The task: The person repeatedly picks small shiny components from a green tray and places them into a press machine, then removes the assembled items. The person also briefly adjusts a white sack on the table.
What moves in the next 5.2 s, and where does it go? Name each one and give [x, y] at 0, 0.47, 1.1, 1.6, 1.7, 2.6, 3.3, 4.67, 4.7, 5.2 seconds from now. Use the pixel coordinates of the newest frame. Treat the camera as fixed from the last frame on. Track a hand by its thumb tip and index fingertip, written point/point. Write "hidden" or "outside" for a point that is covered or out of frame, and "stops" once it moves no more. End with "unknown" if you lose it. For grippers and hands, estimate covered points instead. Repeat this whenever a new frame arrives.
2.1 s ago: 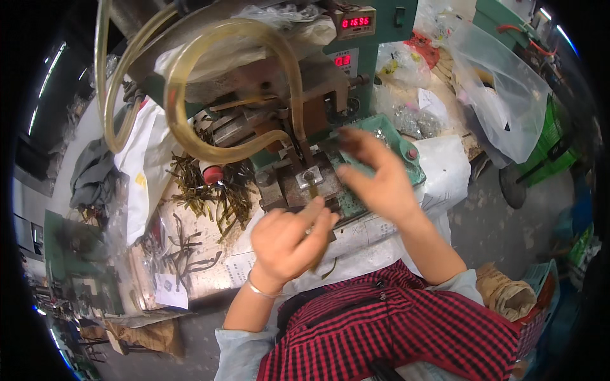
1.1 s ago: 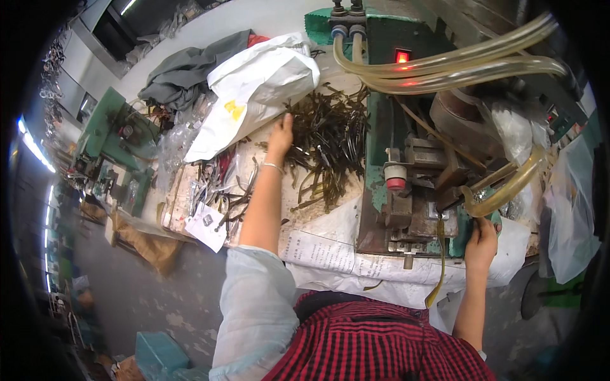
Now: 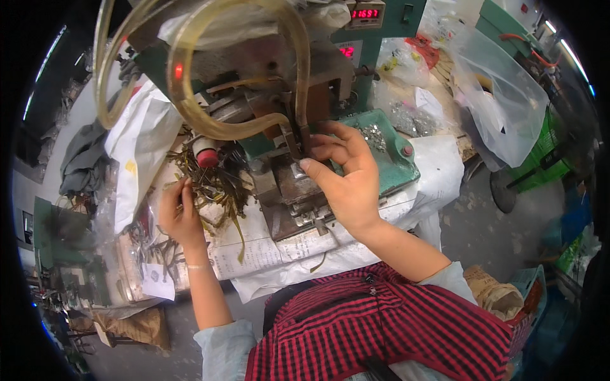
olive eyeglass temple arm: [188, 181] [325, 221] [366, 255] stops
olive eyeglass temple arm: hidden hidden hidden hidden hidden hidden hidden [196, 191] [196, 192] [207, 202]
left hand: [191, 189]/[187, 181] [338, 211]/[328, 208] [303, 239]/[297, 224] [305, 248]/[308, 235] [306, 258]/[310, 247] [266, 214]/[256, 212] [335, 203]/[331, 202] [202, 189]/[198, 197] [202, 190]/[198, 198] [217, 203]/[208, 201]
right hand: [306, 171]/[320, 131] [371, 170]/[366, 155] [374, 160]/[375, 155] [376, 162]/[376, 154] [393, 168]/[392, 160] [308, 171]/[318, 130] [387, 141]/[391, 125] [355, 162]/[352, 152] [345, 159]/[342, 149] [308, 166]/[318, 135]

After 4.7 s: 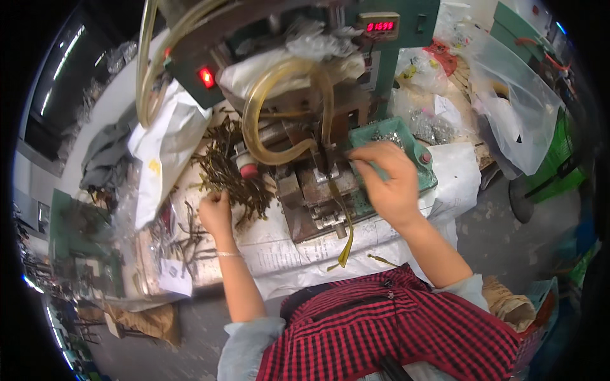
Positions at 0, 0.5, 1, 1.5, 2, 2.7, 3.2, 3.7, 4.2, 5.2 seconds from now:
olive eyeglass temple arm: [219, 193] [232, 202] [346, 220] [347, 223] [348, 219] [348, 219] hidden hidden hidden hidden
olive eyeglass temple arm: hidden hidden hidden hidden hidden [240, 190] [333, 226] [344, 224] [351, 217] [351, 217]
left hand: [225, 192]/[221, 199] [242, 204]/[233, 201] [347, 210]/[350, 207] [341, 228]/[345, 218] [225, 182]/[222, 179] [239, 184]/[242, 187] [337, 214]/[334, 211] [347, 207]/[347, 206] [216, 206]/[215, 201] [241, 196]/[239, 193]
right hand: [364, 165]/[362, 155] [330, 171]/[339, 142] [405, 162]/[401, 150] [393, 171]/[395, 165] [390, 158]/[391, 151] [339, 161]/[345, 141] [345, 187]/[350, 137] [402, 175]/[402, 168] [404, 161]/[404, 153] [336, 165]/[345, 139]

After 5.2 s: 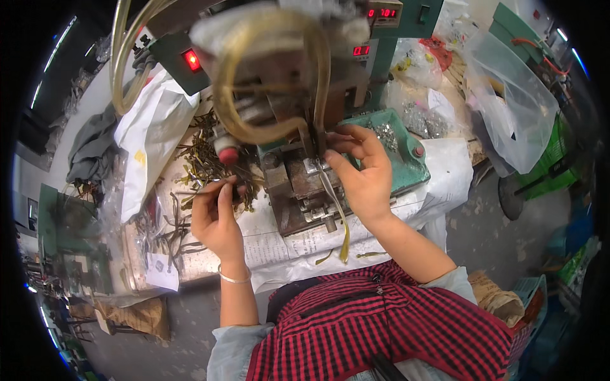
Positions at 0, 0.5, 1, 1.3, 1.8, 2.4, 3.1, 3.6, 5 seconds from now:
olive eyeglass temple arm: [208, 191] [335, 216] [337, 216] [342, 213] [342, 213] [342, 213] [342, 213] hidden hidden
olive eyeglass temple arm: hidden hidden hidden hidden hidden [209, 188] [337, 217] [346, 211] hidden
left hand: [226, 188]/[224, 185] [341, 204]/[339, 203] [338, 220]/[337, 209] [231, 203]/[223, 198] [232, 174]/[235, 167] [214, 182]/[212, 178] [337, 201]/[338, 199] [270, 236]/[266, 229] [288, 206]/[288, 203]
right hand: [326, 156]/[336, 129] [379, 144]/[387, 111] [393, 168]/[395, 161] [396, 162]/[396, 156] [415, 175]/[416, 167] [324, 156]/[336, 124] [407, 156]/[409, 142] [403, 165]/[404, 158] [325, 176]/[331, 129]

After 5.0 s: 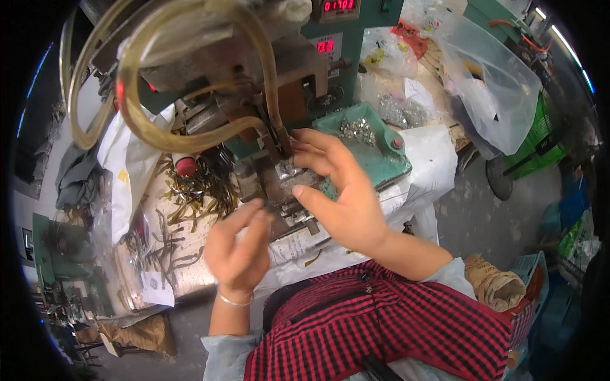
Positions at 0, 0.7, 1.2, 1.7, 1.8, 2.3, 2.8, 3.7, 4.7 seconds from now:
olive eyeglass temple arm: [255, 217] [316, 218] [317, 217] [317, 217] [317, 217] [317, 217] hidden hidden hidden
olive eyeglass temple arm: hidden hidden hidden [199, 191] [185, 189] [179, 200] [322, 225] [315, 217] [315, 217]
left hand: [265, 214]/[263, 211] [308, 201]/[314, 197] [171, 255]/[172, 247] [202, 182]/[201, 177] [188, 184]/[183, 174] [194, 201]/[196, 199] [318, 219]/[320, 222] [265, 259]/[268, 250] [210, 214]/[201, 198]
right hand: [299, 180]/[301, 131] [371, 158]/[371, 151] [373, 148]/[372, 146] [391, 164]/[389, 154] [382, 162]/[380, 152] [297, 162]/[306, 135] [355, 136]/[357, 111] [360, 154]/[366, 150] [306, 158]/[306, 145]

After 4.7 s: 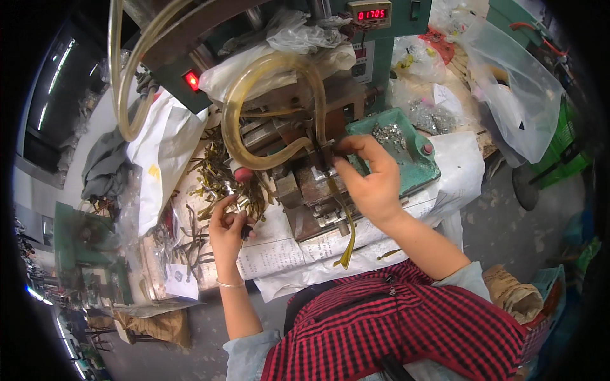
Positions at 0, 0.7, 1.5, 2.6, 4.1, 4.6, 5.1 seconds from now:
olive eyeglass temple arm: [232, 208] [208, 183] [349, 218] [355, 222] hidden hidden hidden
olive eyeglass temple arm: hidden hidden hidden [220, 209] [342, 221] [387, 249] [387, 249]
left hand: [241, 211]/[233, 195] [230, 170]/[226, 160] [346, 206]/[352, 202] [230, 230]/[231, 218] [351, 215]/[354, 208] [268, 248]/[267, 241] [213, 215]/[214, 212]
right hand: [340, 160]/[341, 148] [324, 170]/[338, 125] [404, 167]/[405, 158] [418, 173]/[416, 166] [420, 148]/[422, 134] [410, 161]/[412, 157] [411, 162]/[413, 155]

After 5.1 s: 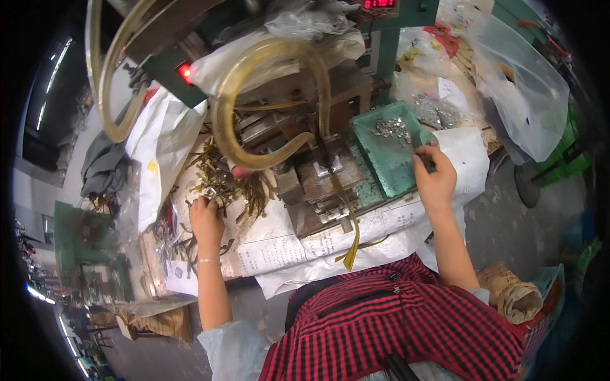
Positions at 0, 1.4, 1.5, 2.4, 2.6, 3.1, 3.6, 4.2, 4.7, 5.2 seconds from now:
olive eyeglass temple arm: [205, 197] [351, 218] [351, 218] [351, 224] [351, 224] [351, 224] hidden hidden hidden hidden
olive eyeglass temple arm: hidden hidden hidden hidden [208, 201] [207, 216] [351, 218] [356, 216] stops
left hand: [213, 210]/[214, 206] [357, 209]/[357, 206] [358, 210]/[357, 207] [214, 203]/[214, 196] [218, 209]/[215, 196] [227, 187]/[227, 179] [348, 202]/[354, 198] [346, 210]/[355, 197] [202, 196]/[200, 194] [231, 203]/[232, 199]
right hand: [416, 157]/[418, 151] [420, 157]/[422, 145] [418, 163]/[419, 154] [429, 166]/[430, 158] [404, 167]/[403, 156] [335, 159]/[346, 125] [388, 148]/[381, 135] [397, 160]/[401, 155] [396, 149]/[396, 143] [403, 160]/[399, 152]

